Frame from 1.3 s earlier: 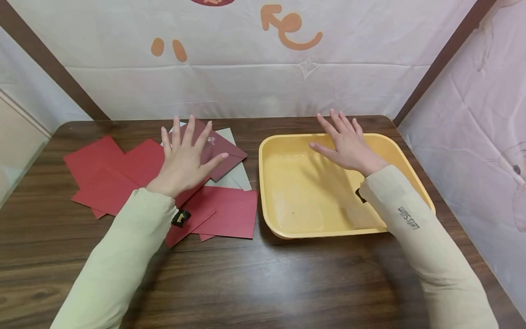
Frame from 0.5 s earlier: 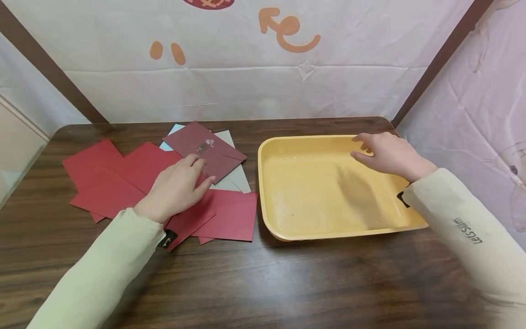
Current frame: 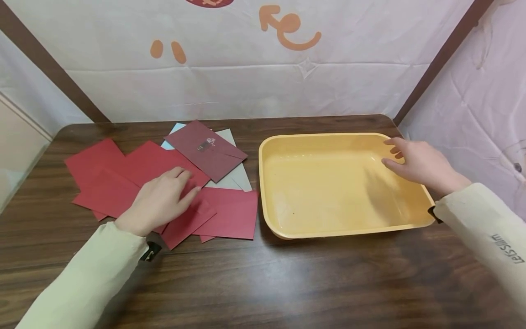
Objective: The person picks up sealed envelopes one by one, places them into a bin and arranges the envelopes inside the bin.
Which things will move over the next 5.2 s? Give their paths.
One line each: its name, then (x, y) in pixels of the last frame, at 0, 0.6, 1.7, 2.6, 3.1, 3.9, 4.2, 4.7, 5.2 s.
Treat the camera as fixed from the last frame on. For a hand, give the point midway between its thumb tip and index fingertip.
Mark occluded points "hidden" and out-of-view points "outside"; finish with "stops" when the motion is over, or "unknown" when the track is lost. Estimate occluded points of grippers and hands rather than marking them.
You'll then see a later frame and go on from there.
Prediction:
long red envelope: (158, 168) (158, 168) (158, 168) (158, 168) (158, 168) (172, 170) (173, 169) (170, 173) (172, 183)
left hand: (185, 185) (179, 205) (187, 219) (181, 218) (165, 197) (160, 194) (162, 198) (169, 199) (175, 205)
right hand: (371, 152) (391, 157) (395, 165) (395, 177) stops

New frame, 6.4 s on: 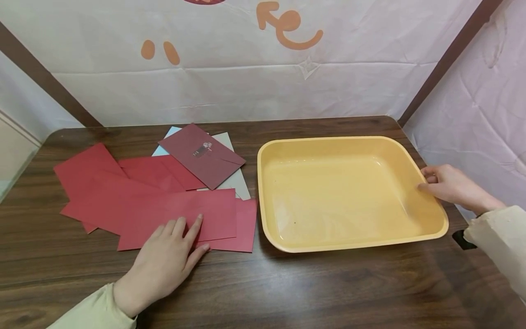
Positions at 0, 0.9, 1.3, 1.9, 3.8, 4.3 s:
long red envelope: (178, 218) (178, 218) (178, 218) (181, 218) hidden (251, 184)
left hand: (195, 233) (131, 221) (136, 222) (132, 217) unknown

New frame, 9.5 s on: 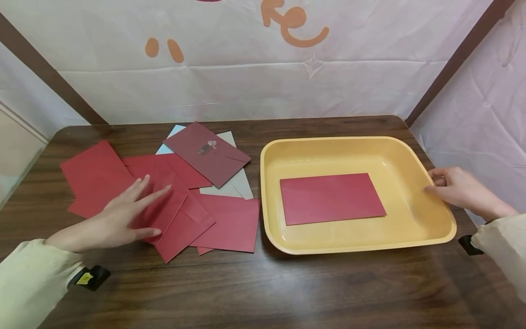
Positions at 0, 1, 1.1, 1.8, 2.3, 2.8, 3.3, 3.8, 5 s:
long red envelope: (127, 203) (140, 206) (143, 208) (152, 210) (153, 213) (155, 213) (154, 212) (154, 212) (151, 208)
left hand: (158, 209) (189, 208) (192, 208) (155, 195) (105, 215) (104, 216) (108, 216) (108, 212) (81, 193)

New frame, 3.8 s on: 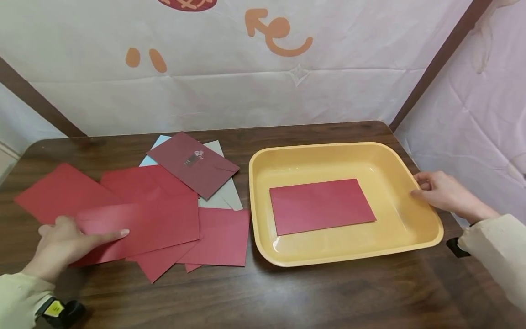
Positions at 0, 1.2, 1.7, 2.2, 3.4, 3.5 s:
long red envelope: (136, 229) (132, 224) hidden hidden (268, 195) (272, 196)
left hand: (87, 229) (56, 211) unknown

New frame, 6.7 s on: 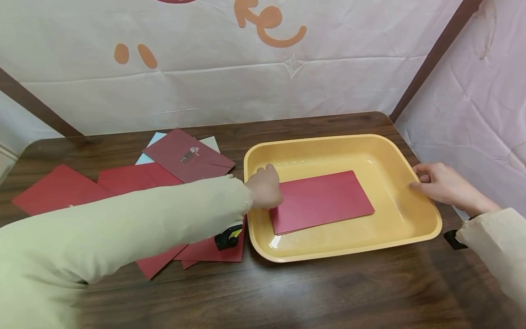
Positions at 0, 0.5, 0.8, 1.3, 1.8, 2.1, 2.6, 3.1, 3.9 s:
long red envelope with flap: (155, 264) (155, 264) (155, 264) (155, 264) (155, 264) (153, 231) (163, 231) (168, 227) (175, 223)
left hand: (264, 186) (239, 168) (200, 182) (169, 199) (152, 217) (154, 230) (165, 226) (179, 221) (191, 217)

